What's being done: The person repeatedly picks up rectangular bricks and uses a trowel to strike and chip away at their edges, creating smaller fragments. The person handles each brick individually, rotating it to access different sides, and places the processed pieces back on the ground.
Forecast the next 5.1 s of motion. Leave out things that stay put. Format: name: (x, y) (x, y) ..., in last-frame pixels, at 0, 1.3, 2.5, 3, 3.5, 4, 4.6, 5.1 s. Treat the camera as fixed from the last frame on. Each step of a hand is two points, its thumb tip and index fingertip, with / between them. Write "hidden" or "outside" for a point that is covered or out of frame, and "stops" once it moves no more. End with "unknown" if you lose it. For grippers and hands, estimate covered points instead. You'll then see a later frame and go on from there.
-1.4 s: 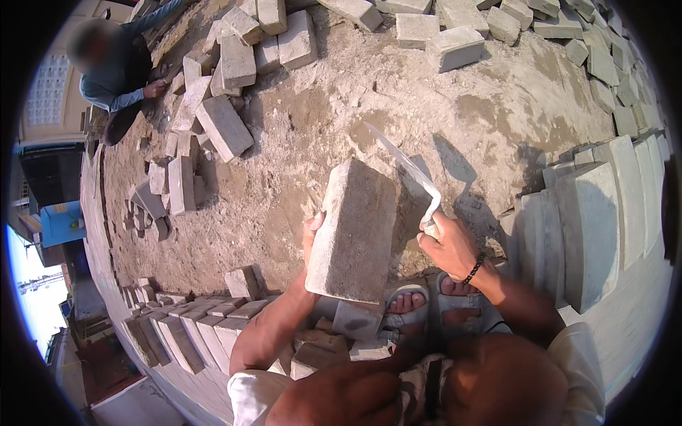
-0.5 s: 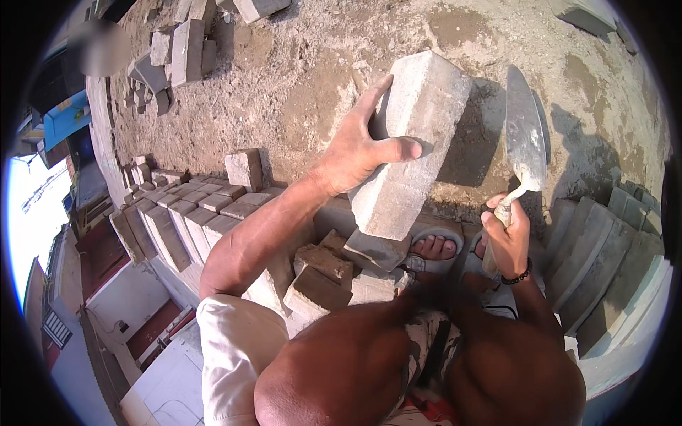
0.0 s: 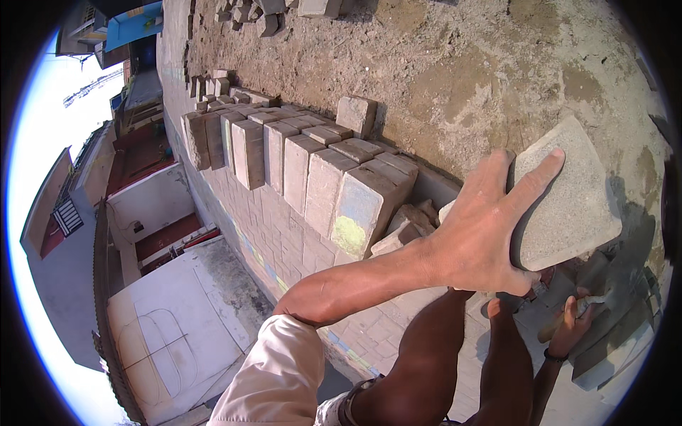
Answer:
metal trowel with wooden handle: (584, 305) outside outside outside outside outside (347, 414) outside
gray rectangular paving brick: outside outside outside outside outside outside (614, 112) (609, 113)
left hand: (518, 271)/(544, 151) (327, 376)/(334, 361) (313, 307)/(326, 260) (427, 73)/(412, 52) (419, 3)/outside (430, 11)/outside (551, 104)/(559, 70) (561, 86)/(571, 61)
right hand: (573, 297)/(580, 289) outside outside outside outside outside (321, 419)/(316, 411) outside

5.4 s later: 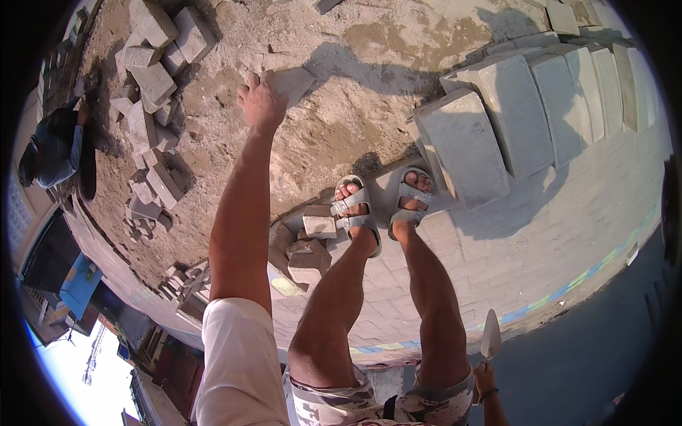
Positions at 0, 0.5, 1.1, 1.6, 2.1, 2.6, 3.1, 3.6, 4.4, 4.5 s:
metal trowel with wooden handle: (490, 341) (449, 214) (303, 102) (326, 86) (331, 85) (332, 85) (336, 83) (315, 90) (295, 135) (318, 115)
gray rectangular paving brick: (288, 86) (277, 108) (272, 120) (274, 116) (275, 121) (277, 116) (274, 118) (268, 124) (278, 159) (276, 161)
left hand: (285, 95)/(269, 70) (285, 105)/(237, 90) (290, 120)/(254, 104) (288, 117)/(252, 98) (275, 115)/(251, 98) (267, 113)/(243, 100) (268, 117)/(249, 109) (267, 122)/(244, 120) (285, 164)/(259, 145) (285, 165)/(257, 147)
right hand: (472, 368)/(476, 365) (445, 268)/(454, 251) (333, 147)/(332, 126) (338, 123)/(340, 103) (342, 123)/(347, 103) (339, 121)/(344, 105) (347, 117)/(353, 103) (334, 128)/(336, 111) (337, 165)/(335, 149) (344, 148)/(343, 133)

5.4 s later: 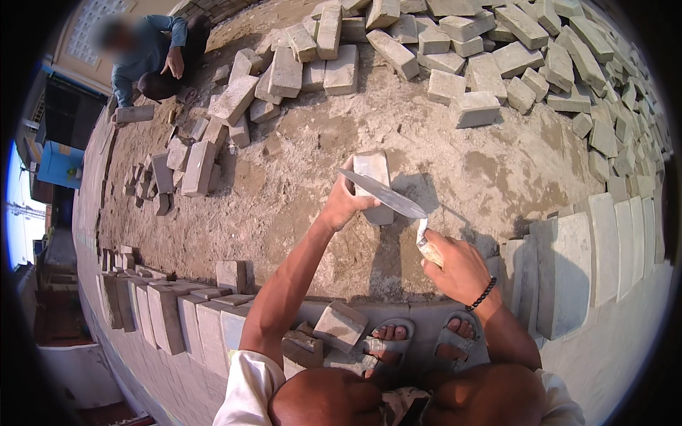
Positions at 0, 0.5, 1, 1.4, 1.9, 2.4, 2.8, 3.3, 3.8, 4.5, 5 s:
metal trowel with wooden handle: (394, 200) (404, 185) (423, 195) (394, 216) (435, 178) (416, 200) (371, 217) (389, 221) (390, 221) (365, 231) (404, 230)
gray rectangular paving brick: (373, 185) (383, 195) (393, 195) (380, 181) (375, 188) (373, 192) (356, 200) (334, 220) (331, 239) (342, 229) (320, 232)
left hand: (380, 206)/(358, 153) (391, 215)/(378, 157) (401, 217)/(389, 162) (383, 211)/(370, 165) (378, 208)/(363, 163) (373, 202)/(353, 155) (339, 207)/(324, 167) (312, 225)/(297, 209) (310, 269)/(303, 227) (340, 248)/(322, 216) (296, 207)/(312, 205)
right hand: (429, 263)/(427, 234) (435, 247)/(436, 220) (436, 253)/(442, 232) (430, 271)/(433, 253) (441, 231)/(448, 212) (408, 257)/(417, 237) (390, 266)/(396, 253) (391, 264)/(398, 254) (389, 271)/(395, 257) (377, 281)/(382, 270) (399, 276)/(402, 258)

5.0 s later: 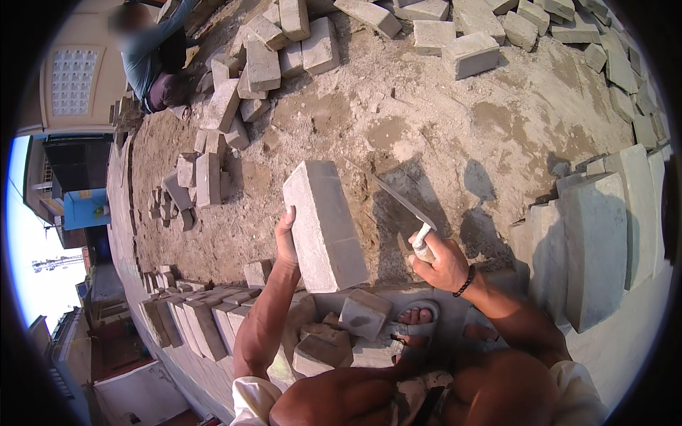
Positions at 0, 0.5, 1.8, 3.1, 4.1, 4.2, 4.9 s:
metal trowel with wooden handle: (411, 209) (410, 164) (449, 169) (432, 210) (498, 237) (497, 238) (449, 211)
gray rectangular paving brick: (324, 226) (353, 236) (360, 242) hidden hidden hidden hidden
gray rectangular paving brick: (470, 55) (470, 55) (470, 55) (470, 55) (474, 60) (473, 63) (412, 201)
left hand: (293, 208)/(313, 199) (318, 213)/(344, 204) (343, 220)/(361, 201) (278, 249)/(265, 220) (466, 76)/(451, 48) (464, 81)/(450, 51) (406, 221)/(391, 185)
right hand: (412, 261)/(413, 240) (402, 238)/(400, 225) (445, 228)/(444, 217) (433, 267)/(434, 259) (478, 290)/(482, 280) (477, 290)/(481, 281) (448, 283)/(459, 273)

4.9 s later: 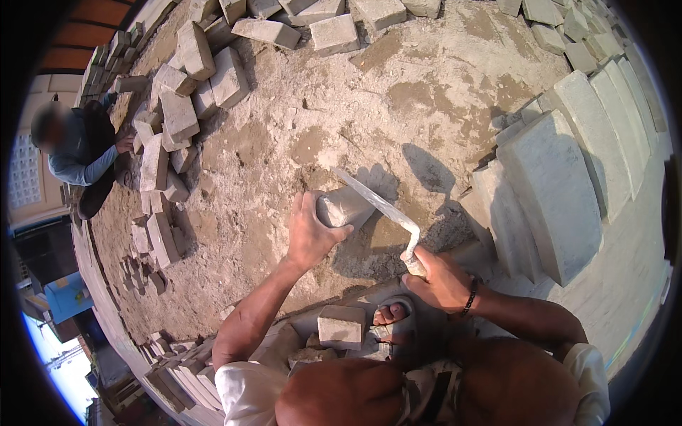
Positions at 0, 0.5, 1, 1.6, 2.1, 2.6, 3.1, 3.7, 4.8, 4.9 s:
metal trowel with wooden handle: (386, 207) (389, 204) (401, 202) (390, 202) (406, 192) (376, 214) (370, 227) (388, 193) (397, 171) (394, 170)
gray rectangular paving brick: (347, 207) (363, 212) (359, 213) (358, 216) (364, 215) (353, 212) stops
left hand: (347, 228)/(321, 198) (367, 235)/(340, 205) (366, 239)/(336, 210) (363, 238)/(336, 208) (370, 237)/(339, 208) (357, 238)/(330, 218) (355, 238)/(327, 219) (356, 238)/(325, 219) (357, 240)/(316, 219) (357, 239)/(318, 221)
right hand: (408, 277)/(416, 264) (407, 261)/(413, 248) (414, 256)/(419, 242) (407, 258)/(414, 247) (423, 259)/(428, 240) (409, 278)/(414, 260) (405, 269)/(407, 254) (410, 247)/(418, 235) (425, 229)/(429, 216) (424, 229)/(429, 215)

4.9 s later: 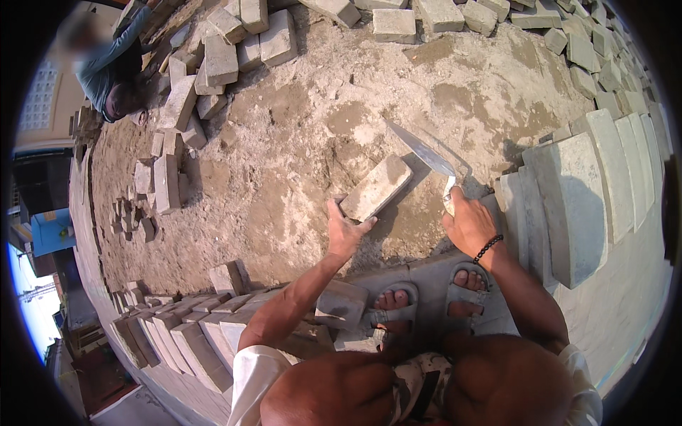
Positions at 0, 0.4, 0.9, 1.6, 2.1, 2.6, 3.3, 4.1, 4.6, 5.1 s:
metal trowel with wooden handle: (430, 158) (391, 199) (412, 186) (367, 224) (373, 222) (395, 199) (367, 227) (411, 195) (403, 199) (393, 204)
gray rectangular paving brick: (376, 187) (369, 189) (372, 189) (364, 195) (361, 198) (353, 206) (359, 201) (348, 206) (334, 218) (348, 207)
left hand: (376, 218)/(341, 192) (373, 211)/(346, 186) (372, 212)/(341, 189) (364, 224)/(336, 198) (359, 229)/(332, 203) (356, 232)/(325, 205) (313, 204)/(329, 200) (320, 208)/(316, 204) (302, 219)/(297, 218) (347, 231)/(325, 190)
right hand: (447, 220)/(454, 207) (426, 254)/(429, 242) (422, 241)/(426, 231) (408, 267)/(412, 252) (408, 267)/(412, 252) (418, 251)/(423, 238) (408, 269)/(414, 256) (420, 252)/(428, 246) (402, 265)/(407, 261) (398, 255)/(407, 257)

